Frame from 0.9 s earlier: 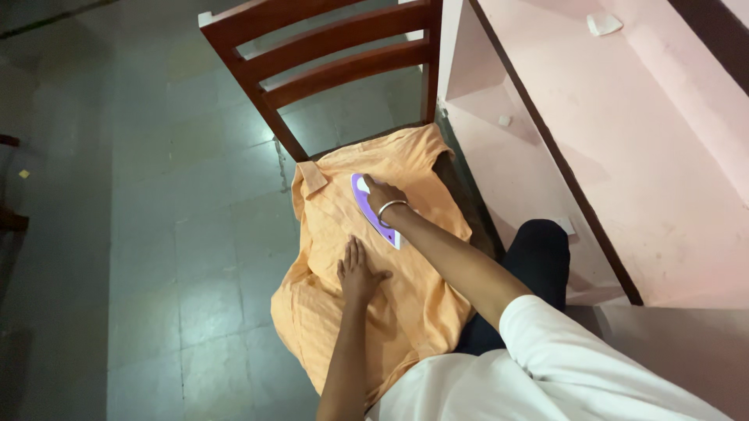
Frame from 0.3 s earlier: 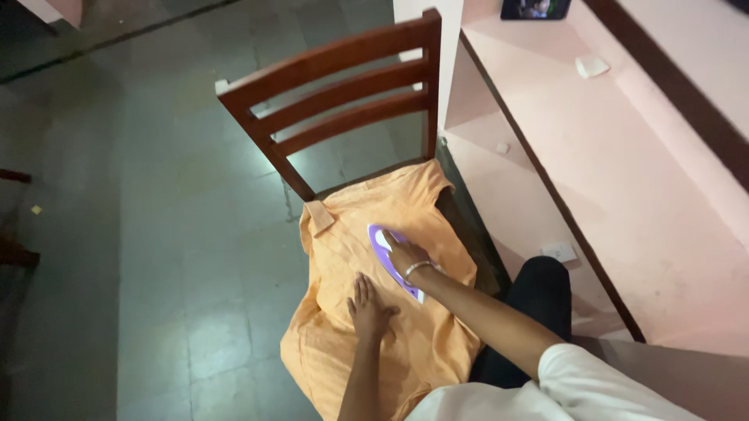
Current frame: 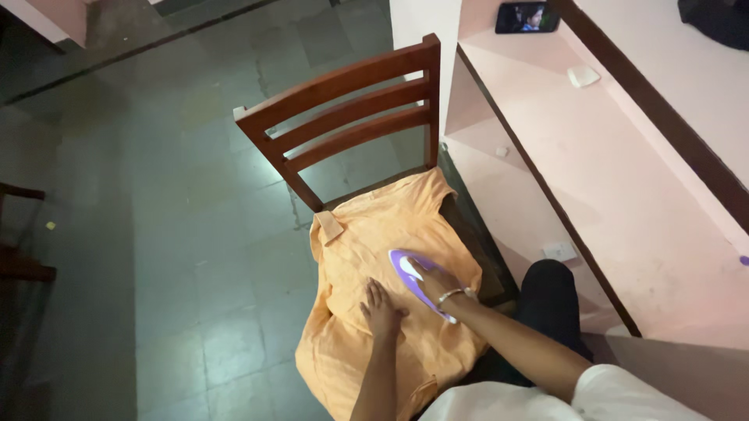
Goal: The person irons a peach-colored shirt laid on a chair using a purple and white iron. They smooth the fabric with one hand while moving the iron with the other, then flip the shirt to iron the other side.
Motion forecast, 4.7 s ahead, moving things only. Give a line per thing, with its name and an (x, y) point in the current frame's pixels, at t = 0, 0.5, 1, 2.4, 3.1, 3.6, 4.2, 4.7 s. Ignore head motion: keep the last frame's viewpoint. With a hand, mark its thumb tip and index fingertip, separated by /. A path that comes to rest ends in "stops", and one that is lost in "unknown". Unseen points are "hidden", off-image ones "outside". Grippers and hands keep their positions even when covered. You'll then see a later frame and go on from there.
purple and white iron: (421, 284) (440, 295) (434, 291) (443, 288) (419, 247) (437, 261) (451, 281) (425, 244)
right hand: (417, 279)/(410, 258) (437, 295)/(430, 269) (431, 287)/(427, 263) (439, 282)/(437, 258) (414, 235)/(412, 213) (431, 249)/(435, 229) (448, 273)/(453, 251) (422, 231)/(428, 219)

